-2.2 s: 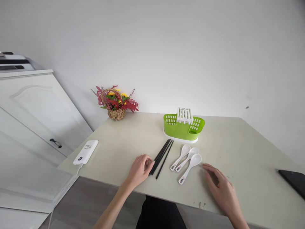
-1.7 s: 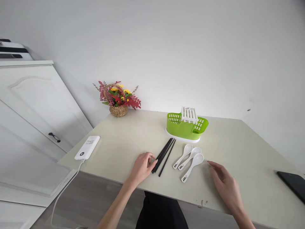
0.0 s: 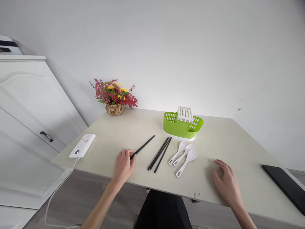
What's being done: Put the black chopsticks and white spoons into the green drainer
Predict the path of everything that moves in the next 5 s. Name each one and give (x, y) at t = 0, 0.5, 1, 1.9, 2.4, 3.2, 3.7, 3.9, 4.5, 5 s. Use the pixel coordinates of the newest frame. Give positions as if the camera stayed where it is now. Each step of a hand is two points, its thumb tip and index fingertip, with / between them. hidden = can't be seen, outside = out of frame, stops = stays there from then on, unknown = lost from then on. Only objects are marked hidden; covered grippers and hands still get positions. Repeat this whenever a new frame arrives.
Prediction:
pair of black chopsticks: (142, 147) (142, 147) (142, 147) (141, 147) (144, 131) (154, 128) (156, 131) (156, 130) (174, 96) (173, 112)
left hand: (135, 156)/(133, 155) (135, 156)/(133, 156) (135, 156)/(133, 155) (133, 155)/(135, 156) (137, 142)/(138, 145) (152, 138)/(154, 139) (154, 141)/(155, 142) (153, 140)/(155, 141) (150, 135)/(150, 137) (149, 134)/(149, 138)
right hand: (213, 169)/(214, 161) (214, 170)/(213, 163) (214, 169)/(213, 163) (213, 170)/(212, 164) (214, 169)/(212, 164) (150, 121)/(152, 126) (152, 125)/(153, 129) (154, 120)/(156, 123) (181, 80)/(183, 88) (174, 97)/(177, 102)

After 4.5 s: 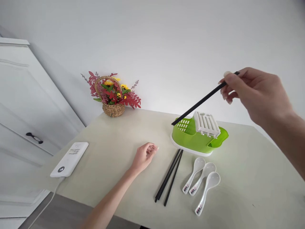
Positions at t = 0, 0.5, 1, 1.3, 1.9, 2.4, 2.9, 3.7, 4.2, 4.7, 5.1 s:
pair of black chopsticks: (204, 100) (190, 119) (195, 116) stops
pair of black chopsticks: (168, 175) (168, 175) (168, 175) (168, 175) (167, 170) (167, 161) (166, 151) (174, 158) (175, 156) (175, 155) (191, 150)
left hand: (159, 149)/(158, 150) (158, 148)/(157, 151) (158, 148)/(157, 153) (164, 156)/(160, 160) (170, 169)/(165, 170) (162, 166)/(161, 168) (166, 157)/(165, 158) (173, 164)/(171, 165) (171, 168)/(170, 166) (171, 169)/(171, 168) (171, 171)/(171, 171)
right hand: (224, 76)/(223, 89) (194, 100)/(198, 107) (207, 100)/(206, 97) (207, 166)/(203, 174) (205, 212)/(209, 221) (210, 219)/(212, 228) (204, 197)/(208, 207) (177, 144)/(175, 148) (182, 142)/(188, 153) (183, 142)/(187, 150) (206, 125)/(209, 133)

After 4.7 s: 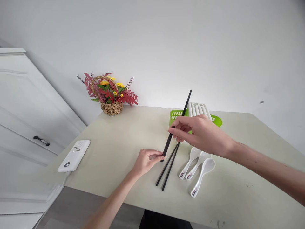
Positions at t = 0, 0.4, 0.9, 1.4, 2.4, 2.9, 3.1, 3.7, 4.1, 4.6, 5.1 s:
pair of black chopsticks: (167, 144) (175, 136) (190, 95) (183, 110) (185, 107) stops
pair of black chopsticks: (170, 165) (170, 165) (170, 165) (170, 165) (168, 165) (160, 149) (159, 144) (169, 165) (168, 163) (194, 118) (184, 104)
left hand: (166, 158)/(166, 158) (166, 159)/(166, 160) (165, 157)/(165, 159) (164, 155)/(165, 159) (169, 162)/(164, 158) (153, 159)/(153, 161) (156, 155)/(157, 155) (170, 175)/(170, 175) (169, 178)/(168, 178) (170, 179)/(168, 181) (170, 179)/(168, 183)
right hand: (170, 130)/(174, 137) (184, 111)/(191, 119) (202, 72)/(206, 79) (182, 94)/(186, 98) (194, 135)/(198, 144) (199, 161)/(207, 171) (196, 158)/(197, 161) (171, 156)/(184, 169) (173, 157)/(180, 163) (238, 74)/(234, 89) (192, 82)/(195, 88)

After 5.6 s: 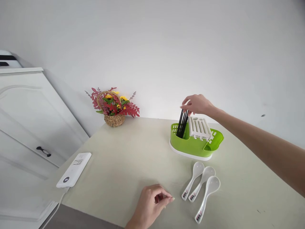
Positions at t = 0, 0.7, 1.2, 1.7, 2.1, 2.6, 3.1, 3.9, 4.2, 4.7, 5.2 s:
white spoon: (207, 196) (207, 196) (211, 202) (212, 201) (220, 186) (231, 202) (201, 205) (186, 133) (186, 134) stops
white spoon: (193, 179) (193, 179) (193, 179) (193, 179) (193, 179) (193, 179) (193, 179) (193, 179) (193, 179) (193, 179) (196, 173)
left hand: (174, 197)/(173, 203) (174, 199)/(174, 203) (175, 201)/(173, 204) (175, 201)/(172, 203) (175, 201)/(172, 203) (209, 220)/(207, 219) (193, 220)/(189, 220) (183, 128)/(185, 131) (185, 130)/(183, 135) (187, 148)/(181, 162) (202, 175)/(194, 173)
right hand: (182, 106)/(183, 106) (221, 176)/(211, 174) (224, 195)/(216, 197) (220, 195)/(217, 201) (228, 189)/(225, 190) (228, 199)/(222, 199) (217, 178)/(211, 171) (235, 181)/(227, 176) stops

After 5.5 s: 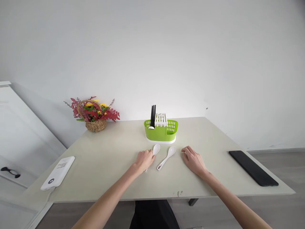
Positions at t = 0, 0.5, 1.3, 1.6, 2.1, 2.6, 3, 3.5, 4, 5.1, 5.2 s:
white spoon: (153, 154) (149, 150) (149, 154) (139, 142) (138, 122) (146, 125) stops
white spoon: (167, 158) (167, 158) (167, 158) (167, 158) (167, 158) (167, 158) (167, 158) (170, 154) (165, 153) (142, 122) (143, 123)
left hand: (157, 156)/(152, 159) (147, 146)/(149, 152) (139, 155)/(142, 151) (126, 145)/(129, 141) (136, 123)/(135, 121) (148, 125)/(147, 125) (136, 126)/(139, 127) (175, 156)/(171, 148) (172, 144)/(171, 135) (145, 121)/(143, 120) (144, 120)/(143, 120)
right hand: (185, 153)/(181, 153) (175, 151)/(172, 152) (162, 155)/(163, 165) (166, 150)/(162, 154) (190, 154)/(188, 156) (188, 157)/(186, 158) stops

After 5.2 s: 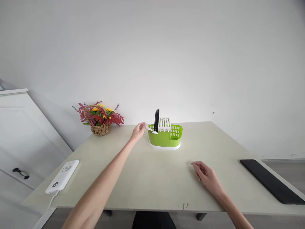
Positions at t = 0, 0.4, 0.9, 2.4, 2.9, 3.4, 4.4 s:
white spoon: (147, 127) (148, 127) (175, 119) stops
left hand: (148, 124)/(147, 124) (151, 127)/(148, 123) (132, 132)/(132, 130) (134, 149)/(136, 149) (133, 150)/(135, 150) (137, 152)/(134, 146) (136, 149)/(134, 143)
right hand: (194, 165)/(191, 165) (194, 165)/(191, 166) (192, 164)/(190, 163) (198, 134)/(200, 135) (196, 146)/(203, 139) (194, 155)/(198, 148) unknown

